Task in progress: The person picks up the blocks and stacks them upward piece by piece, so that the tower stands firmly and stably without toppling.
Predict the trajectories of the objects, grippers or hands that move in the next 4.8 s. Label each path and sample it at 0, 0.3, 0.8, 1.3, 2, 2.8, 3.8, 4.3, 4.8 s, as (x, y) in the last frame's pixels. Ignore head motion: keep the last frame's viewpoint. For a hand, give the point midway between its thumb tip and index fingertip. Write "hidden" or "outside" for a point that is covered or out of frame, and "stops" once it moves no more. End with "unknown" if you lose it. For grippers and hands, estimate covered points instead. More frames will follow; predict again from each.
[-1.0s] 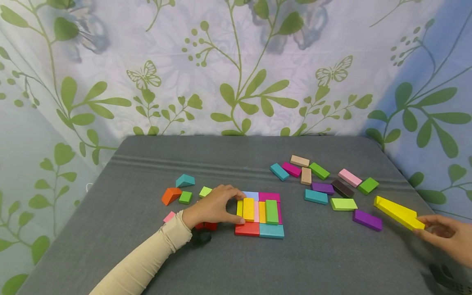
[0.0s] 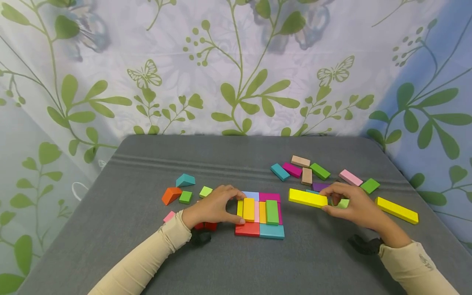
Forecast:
long yellow block: (308, 198) (288, 197) (270, 199) (261, 202) stops
right hand: (326, 204) (306, 201) (286, 202) (278, 205) (276, 206) (321, 190) unknown

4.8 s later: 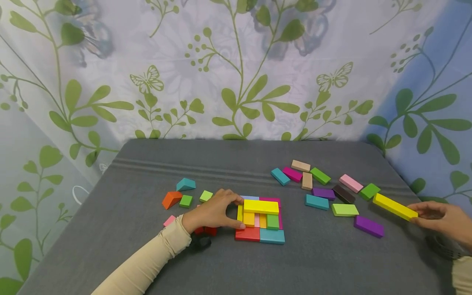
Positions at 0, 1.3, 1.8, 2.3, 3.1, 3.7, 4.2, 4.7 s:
long yellow block: (395, 207) (291, 211) (272, 217) (262, 218) stops
teal block: (317, 202) (317, 202) (317, 202) (317, 202) (317, 202) (317, 202) (315, 200) (307, 207)
right hand: (413, 213) (309, 217) (289, 221) (280, 223) (280, 220) (286, 209) (319, 203) (312, 209)

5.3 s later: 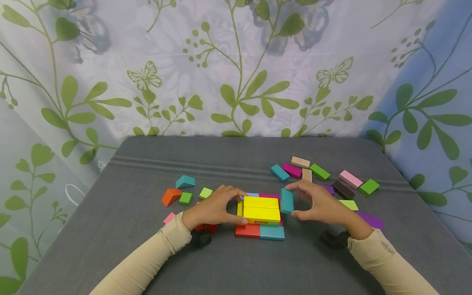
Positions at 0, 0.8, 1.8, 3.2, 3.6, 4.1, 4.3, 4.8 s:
teal block: (287, 201) (258, 205) stops
teal block: (280, 172) (280, 172) (280, 172) (280, 176) (277, 186) (273, 203) (271, 204) (269, 205)
right hand: (292, 203) (263, 207) (287, 177) (285, 177) (283, 188) (278, 205) (276, 207) (274, 208)

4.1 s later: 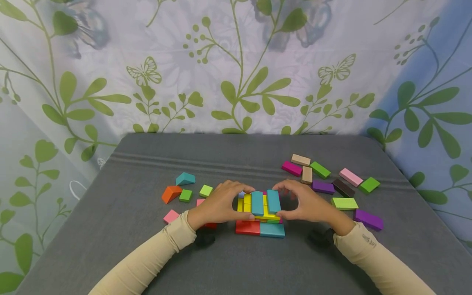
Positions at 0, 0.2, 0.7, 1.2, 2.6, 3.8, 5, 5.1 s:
purple block: (323, 187) (323, 187) (323, 187) (323, 187) (312, 183) (265, 195) stops
right hand: (279, 203) (277, 205) (274, 206) (279, 201) (320, 187) (273, 197) (341, 198) (350, 202)

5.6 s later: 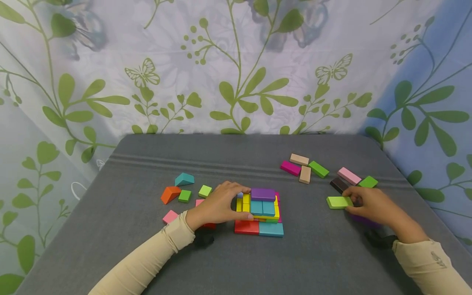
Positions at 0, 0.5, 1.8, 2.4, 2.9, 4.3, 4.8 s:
lime green block: (339, 202) (320, 198) (265, 205) stops
purple block: (364, 220) (364, 220) (364, 220) (364, 220) (364, 220) (367, 218) (354, 212)
right hand: (348, 206) (330, 204) (273, 209) (275, 202) (280, 201) (378, 223) (365, 215)

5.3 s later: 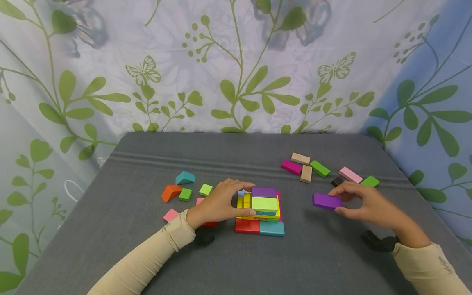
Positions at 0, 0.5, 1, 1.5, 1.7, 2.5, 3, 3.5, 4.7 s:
purple block: (327, 201) (305, 193) (277, 188) (266, 190) stops
dark brown block: (338, 181) (338, 181) (338, 181) (338, 181) (338, 181) (338, 181) (338, 181) (343, 187) (314, 179)
right hand: (337, 206) (314, 197) (288, 191) (276, 192) (275, 192) (284, 188) (334, 176) (355, 189) (324, 182)

